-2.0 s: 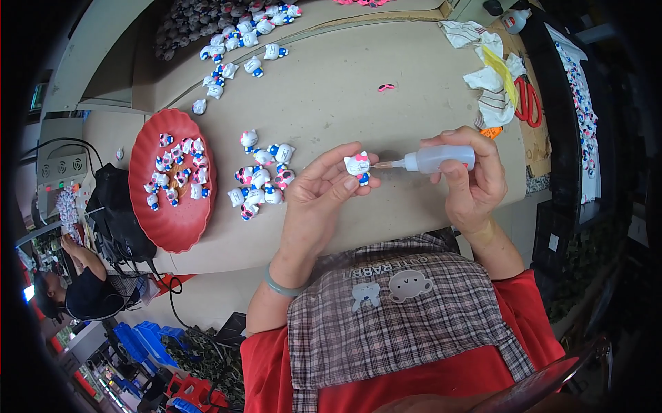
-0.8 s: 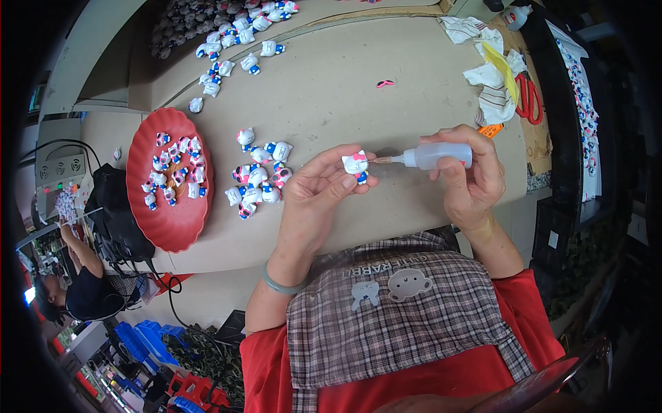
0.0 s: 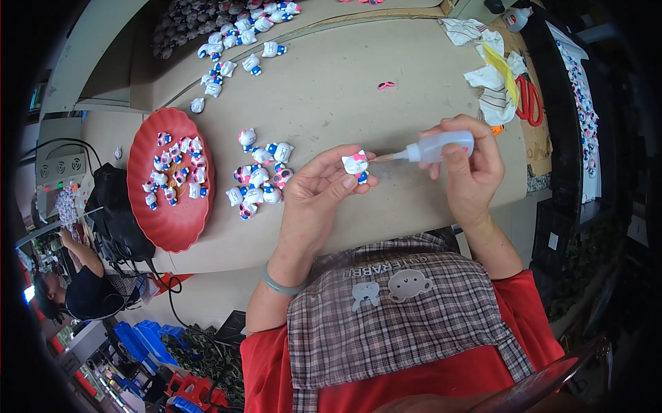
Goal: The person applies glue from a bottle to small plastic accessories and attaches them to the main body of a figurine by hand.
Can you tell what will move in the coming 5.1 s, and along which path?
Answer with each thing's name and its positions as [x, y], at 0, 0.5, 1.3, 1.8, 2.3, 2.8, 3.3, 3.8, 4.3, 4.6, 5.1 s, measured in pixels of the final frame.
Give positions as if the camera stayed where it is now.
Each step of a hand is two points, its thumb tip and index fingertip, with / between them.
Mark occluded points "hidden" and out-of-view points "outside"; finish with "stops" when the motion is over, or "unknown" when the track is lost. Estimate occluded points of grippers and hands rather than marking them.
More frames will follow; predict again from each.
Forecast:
translucent glue bottle: [440, 147] [432, 102] [393, 86] [422, 115] [409, 163] [407, 169] [403, 172] [401, 161] [418, 153] [415, 150] [413, 149]
white and blue cat figurine: [356, 165] [356, 170] [359, 174] [355, 169] [365, 170] [365, 173] [362, 168] [321, 169] [172, 177] [206, 163] [265, 143]
tiny pink sunglasses: [386, 86] [386, 86] [372, 85] [379, 124] [369, 177] [368, 179] [363, 173] [320, 173] hidden hidden hidden
left hand: [355, 177]/[357, 147] [355, 182]/[358, 151] [359, 186]/[360, 157] [353, 180]/[351, 150] [363, 186]/[362, 154] [366, 187]/[367, 160] [358, 180]/[360, 156] [317, 177]/[319, 151] [178, 186]/[163, 167] [238, 184]/[242, 161] [195, 100]/[197, 76]
right hand: [442, 145]/[445, 121] [420, 107]/[424, 91] [390, 90]/[384, 80] [392, 134]/[397, 127] [380, 179]/[381, 169] [374, 183]/[386, 174] [367, 178]/[384, 167] [370, 170]/[375, 159] [388, 160]/[394, 152] stops

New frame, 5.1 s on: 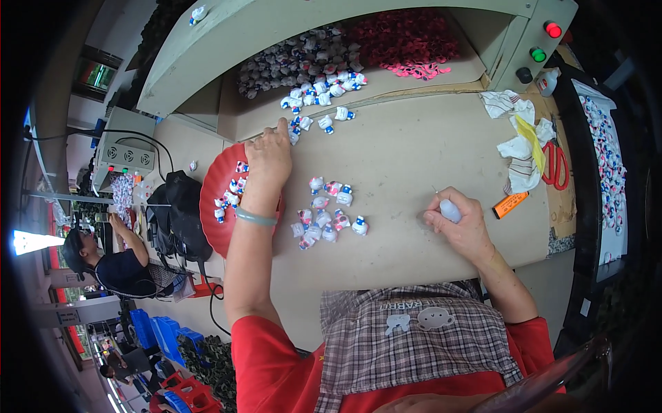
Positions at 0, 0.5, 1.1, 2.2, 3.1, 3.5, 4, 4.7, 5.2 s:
translucent glue bottle: [449, 210] [444, 210] [445, 212] [439, 215] [438, 214] [455, 203] [469, 206] [471, 230] [466, 233]
white and blue cat figurine: hidden hidden hidden hidden hidden [395, 183] [406, 214] [408, 229] [407, 228]
bunch of white and blue cat figurines: [319, 95] [329, 99] [344, 85] [349, 116] [347, 131] stops
left hand: [277, 140]/[280, 120] [333, 132]/[329, 105] [330, 66]/[322, 48] [372, 115]/[370, 106] [390, 118]/[394, 112] [390, 175]/[402, 163] [396, 214]/[409, 197] [407, 237]/[408, 213] [407, 237]/[407, 214]
right hand: [428, 214]/[434, 210] [425, 217]/[432, 210] [427, 216]/[433, 210] [423, 219]/[429, 210] [423, 219]/[429, 211] [441, 207]/[446, 188] [465, 209]/[465, 191] [471, 232]/[479, 208] [461, 237]/[472, 213]

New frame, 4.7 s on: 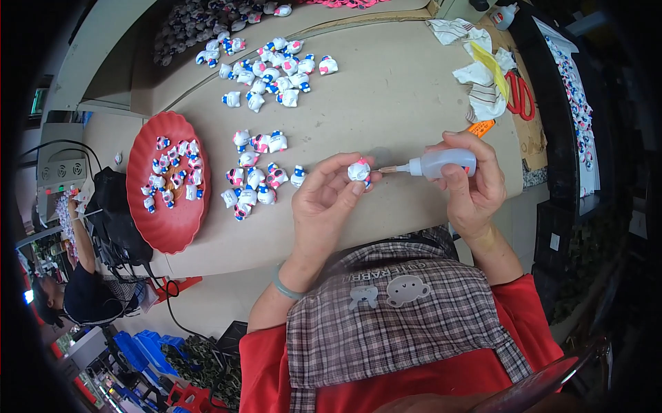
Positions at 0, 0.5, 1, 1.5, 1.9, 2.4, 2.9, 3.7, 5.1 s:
translucent glue bottle: [443, 163] [436, 168] [432, 167] [431, 169] [439, 166] [437, 162] [435, 168] [419, 82] outside
right hand: [443, 165]/[448, 135] [432, 173]/[440, 142] [427, 172]/[437, 142] [425, 174]/[435, 144] [437, 170]/[442, 141] [433, 165]/[441, 138] [432, 170]/[439, 143] [407, 91]/[409, 79] outside

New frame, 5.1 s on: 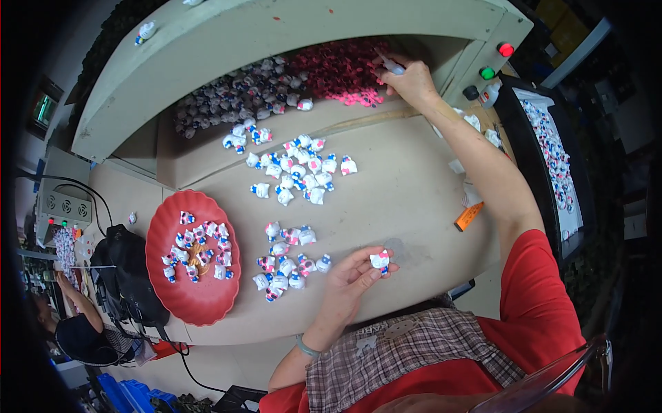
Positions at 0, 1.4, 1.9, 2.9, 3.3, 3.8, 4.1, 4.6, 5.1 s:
translucent glue bottle: [393, 66] [406, 231] [434, 238] [421, 266] [419, 261] [432, 251] stops
white and blue cat figurine: [381, 262] [376, 260] [381, 257] [389, 264] [386, 265] [384, 267] [378, 267] [358, 270] [308, 235]
tiny pink sunglasses: hidden [387, 228] [401, 245] [393, 268] [389, 269] [385, 270] [376, 268] [362, 274] hidden
bunch of tiny pink sunglasses: [376, 74] [400, 190] stops
left hand: [378, 270]/[381, 248] [376, 271]/[377, 245] [379, 267]/[377, 243] [392, 274]/[392, 254] [387, 274]/[385, 258] [375, 270]/[382, 247] [366, 268]/[378, 249] [365, 278]/[355, 253] [304, 239]/[302, 218]
right hand: [378, 72]/[376, 64] [398, 236]/[399, 224] [409, 251]/[410, 243] [400, 265]/[408, 260] [393, 269]/[408, 257] [408, 261]/[415, 255] [413, 254]/[416, 251] stops

